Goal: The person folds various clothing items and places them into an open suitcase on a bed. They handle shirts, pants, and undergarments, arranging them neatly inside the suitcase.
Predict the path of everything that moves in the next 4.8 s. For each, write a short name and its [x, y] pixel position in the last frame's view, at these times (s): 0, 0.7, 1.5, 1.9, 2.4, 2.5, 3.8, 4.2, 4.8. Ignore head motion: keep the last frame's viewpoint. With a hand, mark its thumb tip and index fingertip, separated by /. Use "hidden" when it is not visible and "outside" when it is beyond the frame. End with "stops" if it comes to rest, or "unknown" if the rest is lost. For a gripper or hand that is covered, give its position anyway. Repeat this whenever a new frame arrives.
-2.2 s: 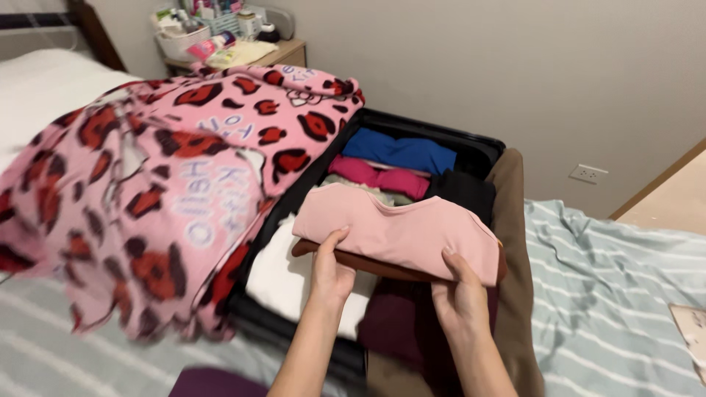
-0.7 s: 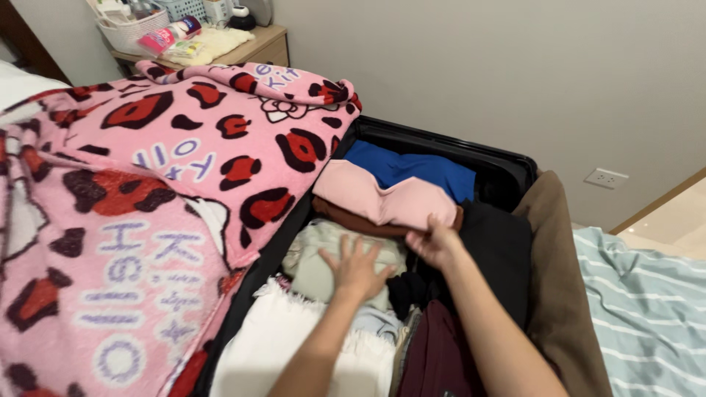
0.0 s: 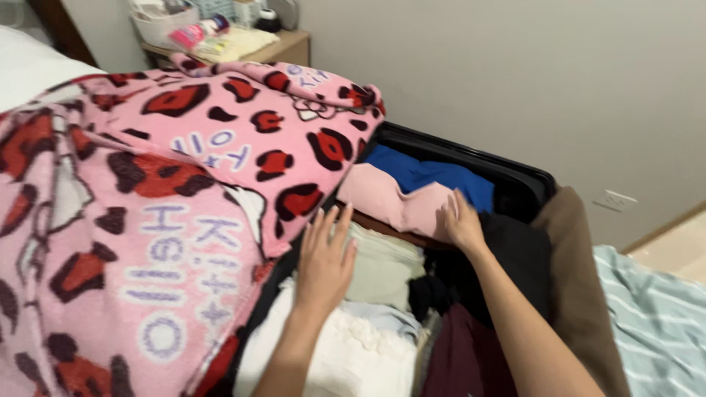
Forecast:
stack of pink and brown bras: [399, 206] [404, 210] [411, 215] [399, 208] [409, 211] stops
left hand: [356, 245]/[350, 211] [360, 250]/[353, 215] [359, 254]/[350, 218] [359, 256]/[349, 220] [361, 265]/[351, 229] [362, 266]/[352, 230] [329, 254]/[328, 231] [339, 356]/[316, 315] outside/[315, 341]
right hand: [441, 210]/[454, 190] [362, 222]/[363, 182] [365, 220]/[360, 204] [424, 218]/[445, 203] [484, 253]/[487, 235] [485, 259]/[488, 237] [352, 303]/[353, 262] [317, 396]/[333, 340] outside

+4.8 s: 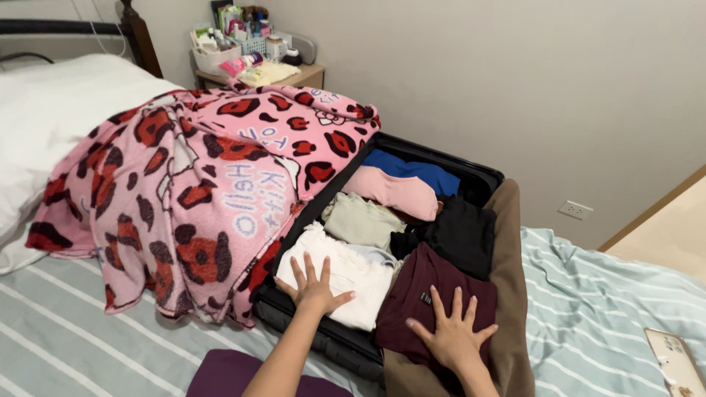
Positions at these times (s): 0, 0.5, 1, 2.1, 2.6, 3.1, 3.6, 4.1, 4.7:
purple bandeau bra: [254, 379] [254, 379] outside outside outside outside [275, 376] [414, 317] [418, 263]
left hand: [354, 297]/[326, 256] [339, 296]/[332, 277] [244, 377]/[200, 360] [238, 368]/[251, 392] [242, 367]/[257, 379] [244, 375]/[252, 368] [221, 348]/[230, 329] [356, 303]/[358, 283] [377, 256]/[375, 243]
right hand: [409, 324]/[434, 288] [405, 329]/[432, 291] outside [333, 393]/outside outside outside [344, 396]/[336, 386] [486, 340]/[474, 325] [472, 282]/[468, 273]

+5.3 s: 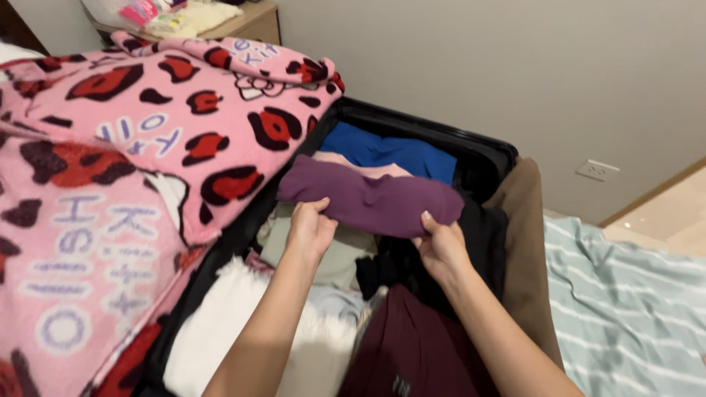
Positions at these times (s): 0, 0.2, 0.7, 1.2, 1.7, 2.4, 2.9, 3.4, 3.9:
purple bandeau bra: [370, 200] [372, 170] [369, 183] [366, 183] [362, 190] [363, 200] stops
left hand: [327, 198]/[325, 181] [332, 175]/[331, 162] [327, 181]/[295, 161] [353, 176]/[325, 149] [327, 197]/[307, 169] outside/[384, 343] outside/[361, 364] outside unknown
right hand: [425, 212]/[428, 198] [423, 189]/[428, 178] [428, 201]/[442, 220] [380, 200]/[399, 172] [393, 210]/[404, 183] [419, 387]/[429, 335] outside/[446, 390] outside unknown

